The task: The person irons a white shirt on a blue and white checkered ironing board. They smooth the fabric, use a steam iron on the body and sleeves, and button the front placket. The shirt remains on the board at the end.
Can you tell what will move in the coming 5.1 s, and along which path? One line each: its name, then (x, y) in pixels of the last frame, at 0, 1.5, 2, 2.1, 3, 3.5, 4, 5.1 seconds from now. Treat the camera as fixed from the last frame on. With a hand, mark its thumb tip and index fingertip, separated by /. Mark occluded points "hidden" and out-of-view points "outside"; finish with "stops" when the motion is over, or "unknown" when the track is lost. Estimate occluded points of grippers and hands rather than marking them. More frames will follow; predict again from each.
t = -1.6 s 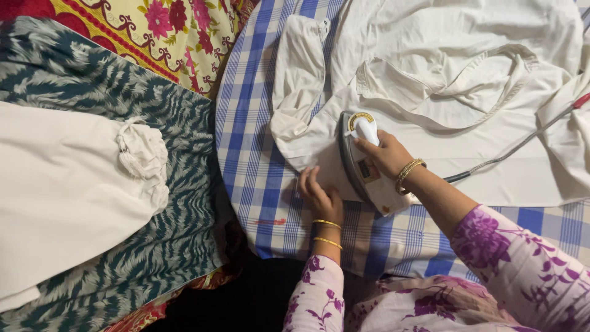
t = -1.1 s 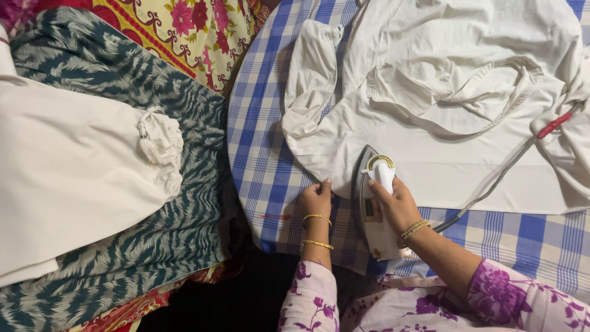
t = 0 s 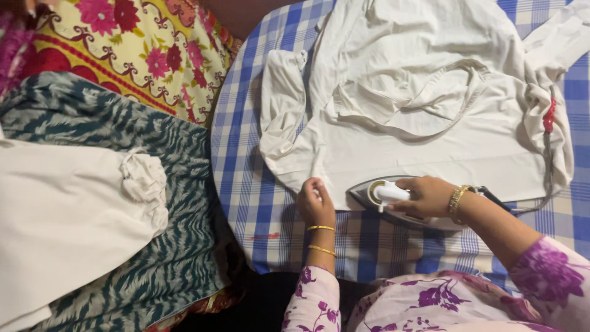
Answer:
white and grey steam iron: (404, 199) (481, 199) (582, 223) (584, 209) (565, 123) outside outside outside
white button-up shirt: (410, 103) (398, 110) (396, 111) (396, 111) (396, 111) (396, 111) (413, 128) (415, 136)
left hand: (321, 184)/(318, 181) (371, 187)/(353, 159) (385, 186)/(369, 161) (402, 189)/(387, 162) (496, 207)/(477, 174) (457, 171)/(443, 156) (490, 268)/(486, 250) (436, 271)/(452, 250)
right hand: (388, 206)/(395, 196) (495, 178)/(516, 167) outside outside outside outside (557, 217)/(560, 209) (473, 263)/(467, 244)

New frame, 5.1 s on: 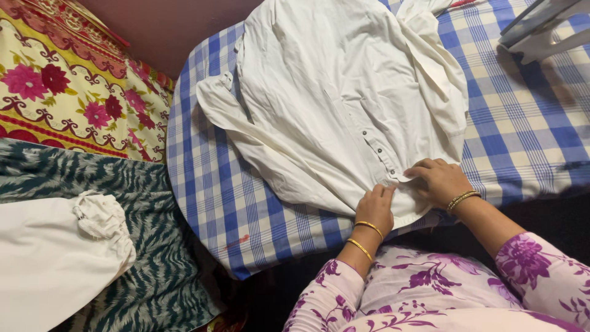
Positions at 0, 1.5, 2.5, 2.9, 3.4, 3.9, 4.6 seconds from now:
white button-up shirt: (343, 101) (349, 107) (346, 109) stops
left hand: (389, 207)/(395, 184) (382, 193)/(382, 179) (376, 187)/(358, 182) (370, 191)/(364, 189) (371, 192)/(370, 189) (376, 190)/(372, 186) (376, 192)/(373, 184)
right hand: (416, 189)/(406, 174) (381, 165)/(384, 153) (383, 181)/(382, 180) (377, 186)/(379, 183) (378, 189)/(380, 189) (381, 190)/(381, 190) (385, 189)/(384, 190)

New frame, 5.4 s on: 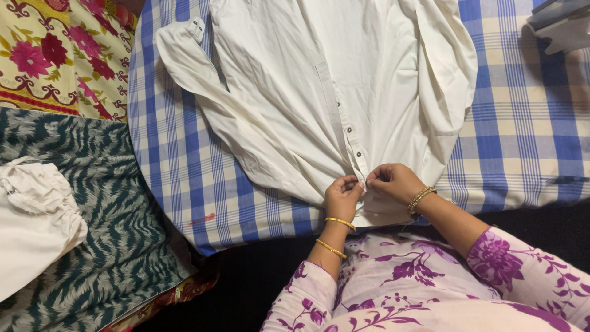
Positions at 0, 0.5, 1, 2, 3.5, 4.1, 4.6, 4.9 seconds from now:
left hand: (362, 184)/(359, 179) (362, 184)/(359, 178) (363, 183)/(362, 177) (372, 189)/(368, 179) (363, 179)/(363, 180) (363, 156)/(356, 142) (365, 146)/(355, 130) (359, 148)/(351, 128)
right hand: (371, 183)/(371, 183) (371, 183)/(371, 182) (370, 181)/(371, 178) (374, 181)/(379, 179) (370, 175)/(373, 172) (383, 198)/(379, 185) (392, 199)/(380, 192) (396, 205)/(389, 200)

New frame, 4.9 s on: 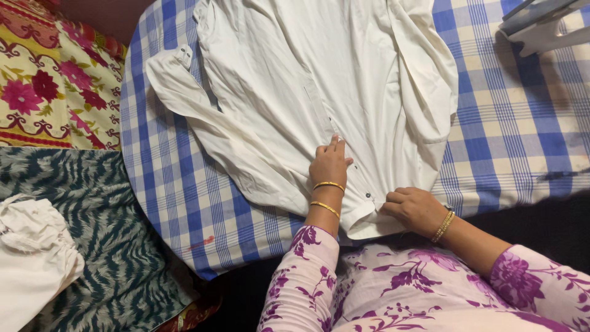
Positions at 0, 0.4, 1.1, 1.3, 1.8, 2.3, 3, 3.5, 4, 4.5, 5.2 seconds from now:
white button-up shirt: (324, 100) (325, 100) (319, 96) (322, 104) (311, 100) (297, 77) (283, 81) (282, 47) outside (212, 78) (226, 51)
left hand: (350, 160)/(340, 140) (350, 160)/(341, 142) (382, 207)/(376, 215) (413, 237)/(387, 206) (368, 208)/(362, 198) (265, 181)/(269, 172) (218, 64)/(231, 67) (285, 92)/(273, 89) outside (191, 194)/(171, 196) (444, 104)/(432, 157)
right hand: (391, 214)/(384, 209) (377, 210)/(368, 202) (383, 208)/(376, 201) (377, 192)/(374, 185) (405, 146)/(386, 130) (412, 85)/(409, 78) (488, 134)/(503, 122) (543, 83)/(537, 79) (505, 45)/(515, 43) (483, 123)/(474, 110) (470, 168)/(481, 162)

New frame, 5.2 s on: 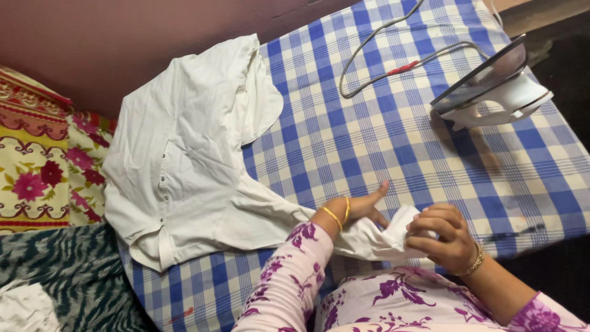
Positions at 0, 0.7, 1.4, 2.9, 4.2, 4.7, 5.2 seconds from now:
white and grey steam iron: (493, 90) (493, 90) (427, 172) (388, 170) (376, 175) (384, 174) (374, 155)
white button-up shirt: (198, 157) (201, 149) (202, 139) (196, 153) stops
left hand: (386, 183)/(387, 225) (342, 169)/(337, 159) (350, 156)/(340, 157) (341, 203)/(312, 183) (340, 201)/(314, 180) (342, 202)/(315, 180) (338, 200)/(314, 182)
right hand: (404, 245)/(408, 241) (411, 212)/(412, 204) (421, 181)/(430, 172) (373, 162)/(388, 160) (364, 172)/(383, 165) (371, 166)/(390, 163) (363, 143)/(377, 142)

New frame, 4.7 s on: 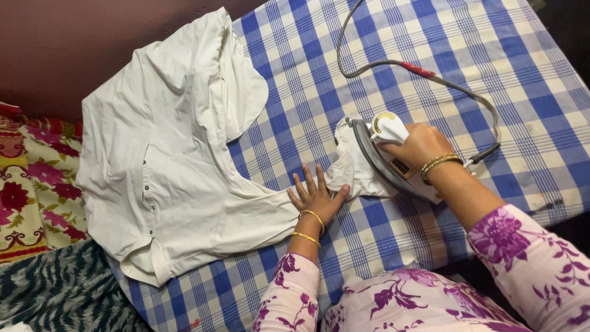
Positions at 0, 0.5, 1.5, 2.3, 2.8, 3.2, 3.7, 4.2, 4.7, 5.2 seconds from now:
white and grey steam iron: (395, 157) (381, 135) (399, 87) (509, 90) (500, 86) (492, 73) stops
white button-up shirt: (175, 152) (175, 152) (175, 152) (175, 152) (188, 177) (181, 176) (176, 180) (213, 192) (207, 177) (213, 170)
left hand: (350, 188)/(317, 166) (345, 186)/(317, 167) (401, 195)/(378, 160) (387, 190)/(382, 177) (355, 202)/(352, 189) (285, 210)/(282, 208) (293, 239)/(292, 232) (358, 266)/(360, 254) (284, 184)/(286, 177) (277, 182)/(271, 171)
right hand: (379, 148)/(400, 141) (368, 122)/(383, 119) (387, 78)/(409, 67) (512, 106)/(523, 87) (550, 91)/(542, 85) (405, 156)/(413, 143) (432, 141)/(434, 140) (534, 136)/(528, 139) (537, 162)/(527, 167) (526, 144)/(521, 144)

